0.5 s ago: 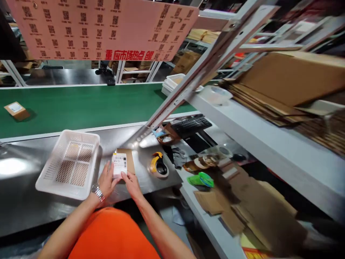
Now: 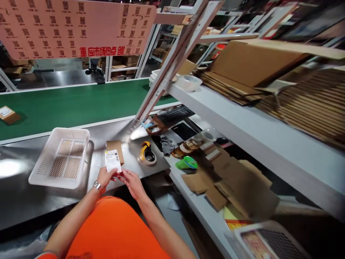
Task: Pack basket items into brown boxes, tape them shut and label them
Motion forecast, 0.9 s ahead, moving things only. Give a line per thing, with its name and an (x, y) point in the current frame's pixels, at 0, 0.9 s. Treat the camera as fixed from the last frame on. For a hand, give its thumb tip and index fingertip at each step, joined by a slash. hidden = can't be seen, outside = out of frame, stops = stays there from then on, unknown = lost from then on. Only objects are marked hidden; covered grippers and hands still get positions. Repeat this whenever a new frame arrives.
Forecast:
white shipping label: (113, 161) (151, 183)
left hand: (119, 168)/(118, 169) (160, 191)/(154, 191)
right hand: (123, 169)/(119, 171) (170, 198)/(159, 196)

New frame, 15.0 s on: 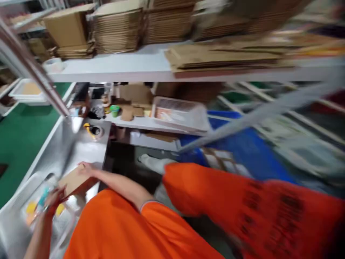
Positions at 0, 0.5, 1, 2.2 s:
folding brown cardboard box: (77, 181) (74, 182) (83, 172) (86, 173)
yellow tape dispenser: (94, 131) (94, 131) (95, 135) (80, 165)
left hand: (66, 185)/(66, 189) (68, 185)/(66, 190) (74, 175)/(71, 178) (63, 176)/(72, 175)
right hand: (78, 171)/(81, 168) (80, 158)/(80, 155) (93, 142)/(93, 134) (81, 158)/(83, 161)

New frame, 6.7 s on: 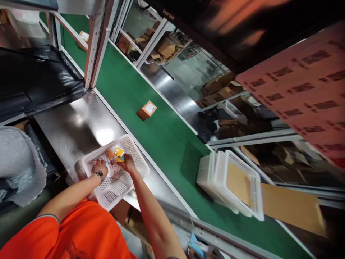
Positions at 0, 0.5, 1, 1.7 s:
folding brown cardboard box: (128, 217) (128, 217) (128, 217) (139, 224)
bunch of colorful packets: (117, 155) (109, 155) (134, 168) (140, 222)
right hand: (117, 163)/(120, 160) (107, 156)/(111, 151) (127, 168)/(132, 163) (136, 226)/(143, 213)

